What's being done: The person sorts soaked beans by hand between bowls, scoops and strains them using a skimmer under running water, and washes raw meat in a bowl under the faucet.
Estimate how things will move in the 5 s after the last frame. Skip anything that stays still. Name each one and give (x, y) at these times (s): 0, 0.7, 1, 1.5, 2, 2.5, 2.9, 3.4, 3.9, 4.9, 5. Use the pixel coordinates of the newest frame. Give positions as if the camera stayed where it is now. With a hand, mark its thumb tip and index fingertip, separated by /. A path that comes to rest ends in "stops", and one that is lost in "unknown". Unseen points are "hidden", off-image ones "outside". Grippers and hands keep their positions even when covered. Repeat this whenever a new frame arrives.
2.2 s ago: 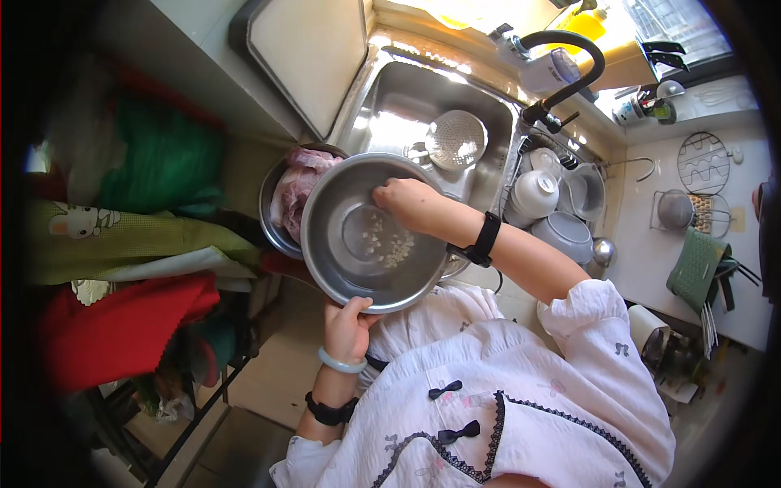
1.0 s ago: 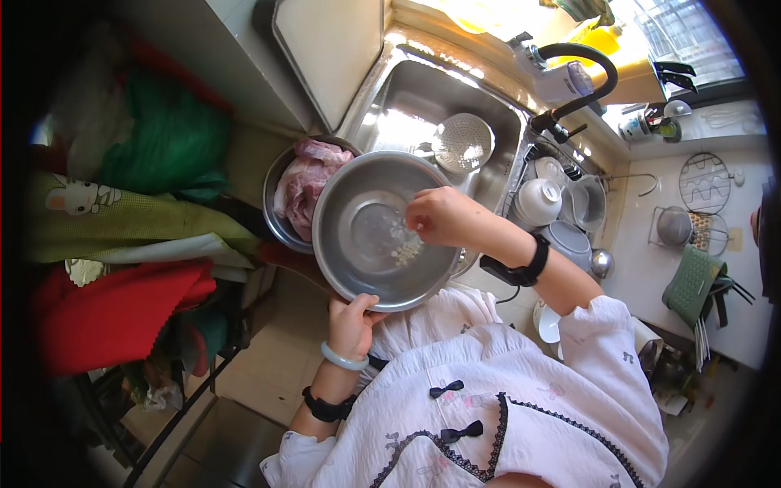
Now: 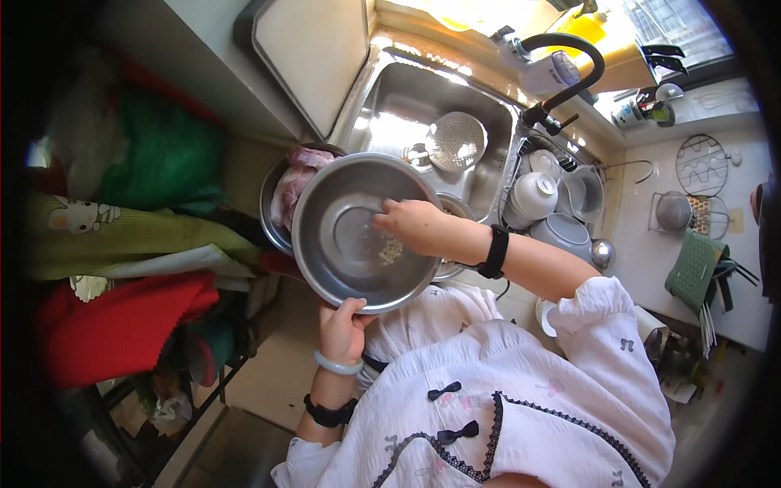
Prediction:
large steel bowl: (369, 233) (384, 236) (381, 234) (369, 232) (374, 235) (380, 237) (386, 237) (379, 234) (369, 233) (379, 235) (379, 235)
soaked white beans: (390, 250) (403, 252) (402, 249) (451, 243) (397, 246) (399, 259) (400, 262) (400, 252) (450, 240) (390, 266) (390, 265)
right hand: (397, 235)/(381, 225) (425, 248)/(423, 249) (432, 248)/(429, 245) (470, 243)/(463, 237) (418, 224)/(401, 220) (409, 255)/(397, 254) (412, 253)/(409, 254) (419, 239)/(414, 236) (469, 238)/(464, 233) (402, 264)/(399, 264) (404, 264)/(402, 265)

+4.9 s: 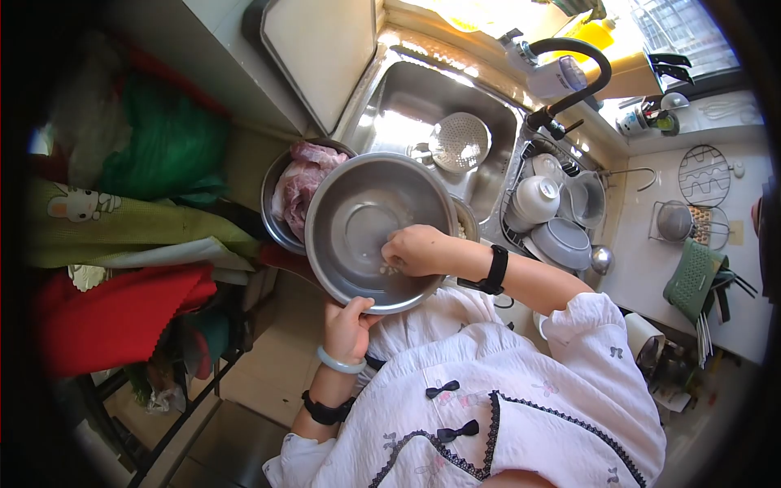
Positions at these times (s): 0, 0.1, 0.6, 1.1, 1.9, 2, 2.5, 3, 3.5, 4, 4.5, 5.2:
soaked white beans: (390, 265) (391, 264) (402, 255) (451, 249) (394, 263) (397, 263) (398, 260) (451, 253) (389, 263) (398, 261) (407, 258) (451, 257)
right hand: (402, 263)/(399, 263) (405, 263)/(402, 263) (434, 246)/(425, 241) (468, 252)/(459, 246) (407, 255)/(405, 255) (410, 257)/(408, 255) (446, 243)/(439, 236) (467, 245)/(457, 240) (399, 260)/(392, 258) (414, 275)/(408, 277) (431, 251)/(421, 246) (442, 242)/(434, 233)

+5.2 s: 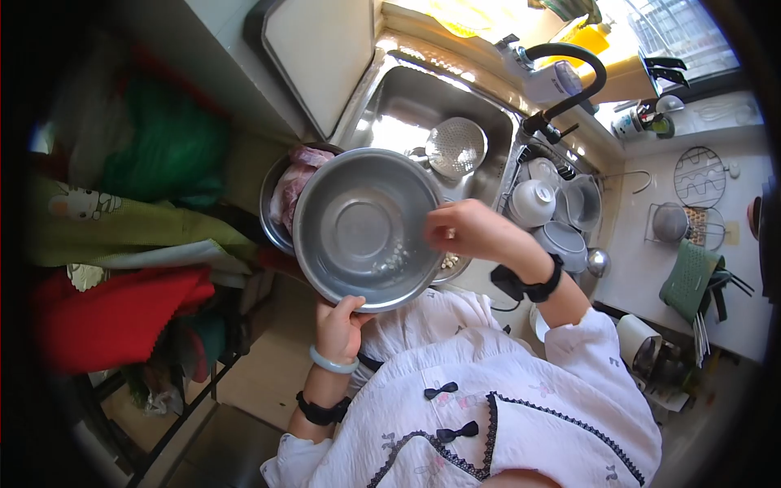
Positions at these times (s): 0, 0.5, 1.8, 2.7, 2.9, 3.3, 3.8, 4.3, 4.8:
large steel bowl: (369, 229) (385, 232) (378, 232) (381, 233) (378, 232) (368, 229) (372, 168) (396, 102) (431, 59)
soaked white beans: (448, 260) (405, 263) hidden hidden hidden (445, 237) stops
left hand: (358, 300)/(350, 272) (370, 300)/(360, 274) (362, 301)/(348, 273) (367, 302)/(354, 275) (364, 301)/(354, 275) (356, 299)/(346, 272) (354, 237)/(340, 205) (370, 142)/(346, 108) (377, 95)/(387, 34)
right hand: (439, 245)/(431, 236) (409, 254)/(406, 255) (403, 254)/(391, 247) (410, 259)/(402, 256) (425, 248)/(416, 244) (484, 229)/(479, 221) (480, 217)/(475, 209) (498, 203)/(492, 197) (501, 208)/(496, 199)

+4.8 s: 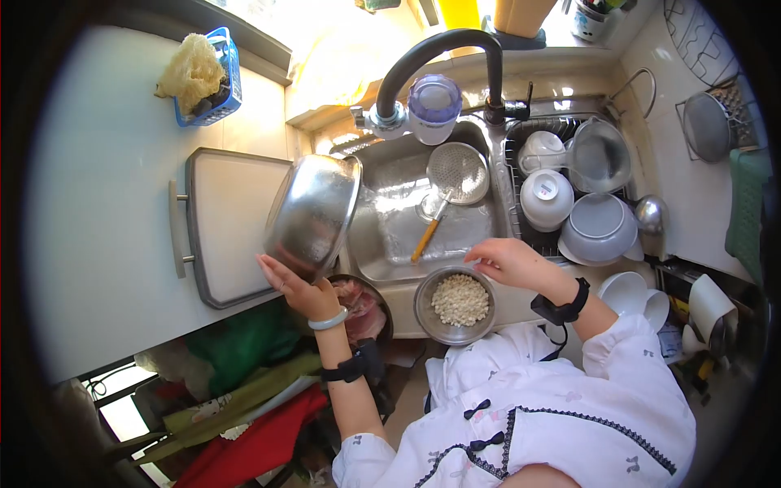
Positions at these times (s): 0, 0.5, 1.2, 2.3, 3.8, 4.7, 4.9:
large steel bowl: (312, 217) (361, 205) (390, 189) (375, 186) (405, 200) stops
skimmer with wooden handle: (458, 174) (458, 174) (458, 174) (458, 174) (458, 178) (383, 192) (384, 181)
left hand: (309, 270)/(263, 253) (352, 255)/(351, 246) (375, 241)/(373, 227) (361, 225)/(335, 197) (393, 220)/(386, 201) (318, 272)/(312, 267) (334, 264)/(332, 260)
right hand: (480, 269)/(473, 262) (526, 98)/(533, 76) (540, 118)/(539, 97) (414, 146)/(410, 142) (477, 152)/(473, 109) (404, 161)/(406, 156) (417, 143)/(407, 143)

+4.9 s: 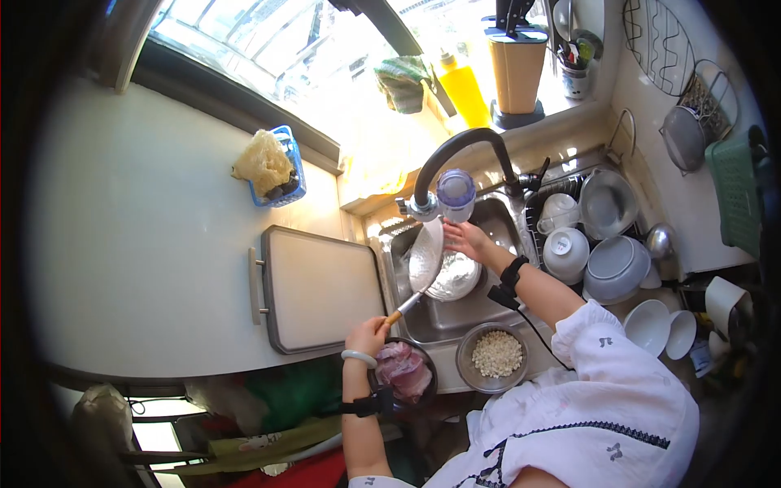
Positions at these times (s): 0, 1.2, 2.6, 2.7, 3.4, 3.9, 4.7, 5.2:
small steel bowl: (492, 357) (492, 357) (484, 312) (487, 320) (451, 303) (480, 308) (439, 253) (438, 275)
skimmer with wooden handle: (426, 256) (480, 276) (507, 313) (507, 310) (497, 303) (517, 300) (496, 286) (480, 287)
soaked white beans: (497, 354) (497, 354) (496, 312) (512, 322) (498, 305) (519, 303) (495, 286) (479, 289)
left hand: (386, 325)/(384, 322) (464, 371)/(450, 357) (465, 342)/(449, 314) (462, 347)/(454, 320) (437, 331)/(411, 314) (454, 326)/(450, 314) (439, 286)/(437, 274) (430, 307)/(406, 283)
right hand: (450, 221)/(442, 222) (508, 311)/(509, 301) (555, 337)/(553, 334) (557, 336)/(553, 334) (562, 331)/(558, 332) (561, 327)/(556, 326) (552, 314)/(547, 313) (539, 308)/(534, 307)

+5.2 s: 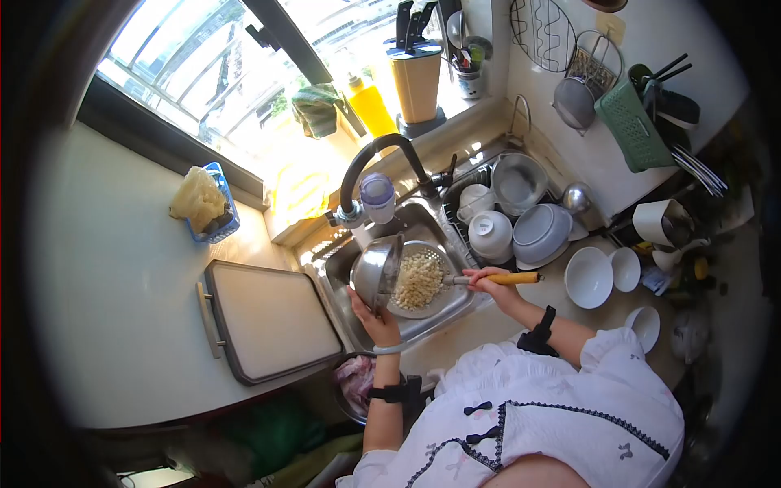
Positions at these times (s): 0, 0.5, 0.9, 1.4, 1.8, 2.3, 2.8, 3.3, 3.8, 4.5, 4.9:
small steel bowl: (376, 273) (332, 297) (328, 340) (337, 339) (337, 345) (345, 345) (348, 342) (346, 353) (352, 350) (414, 337) (395, 343)
skimmer with wooden handle: (417, 279) (388, 266) (366, 250) (374, 240) (366, 251) (345, 251) (380, 244) (361, 263) (387, 262) (412, 318) (382, 324)
soaked white beans: (417, 281) (387, 267) (367, 250) (378, 239) (369, 251) (346, 250) (384, 242) (364, 263) (390, 263) (414, 313) (387, 322)
left hand: (376, 307)/(349, 288) (351, 325)/(325, 322) (350, 366)/(344, 362) (361, 364)/(356, 360) (361, 368)/(354, 362) (366, 369)/(353, 364) (369, 367)/(354, 361) (368, 375)/(353, 368) (369, 373)/(356, 367) (423, 352)/(414, 331) (406, 363)/(395, 341)
right hand: (478, 282)/(473, 282) (445, 264)/(443, 266) (423, 255)/(419, 255) (432, 245)/(428, 243) (427, 248)/(423, 247) (403, 244)/(399, 240) (438, 238)/(436, 236) (421, 249)/(418, 247) (450, 250)/(446, 248) (488, 283)/(480, 279) (434, 298)/(423, 275)

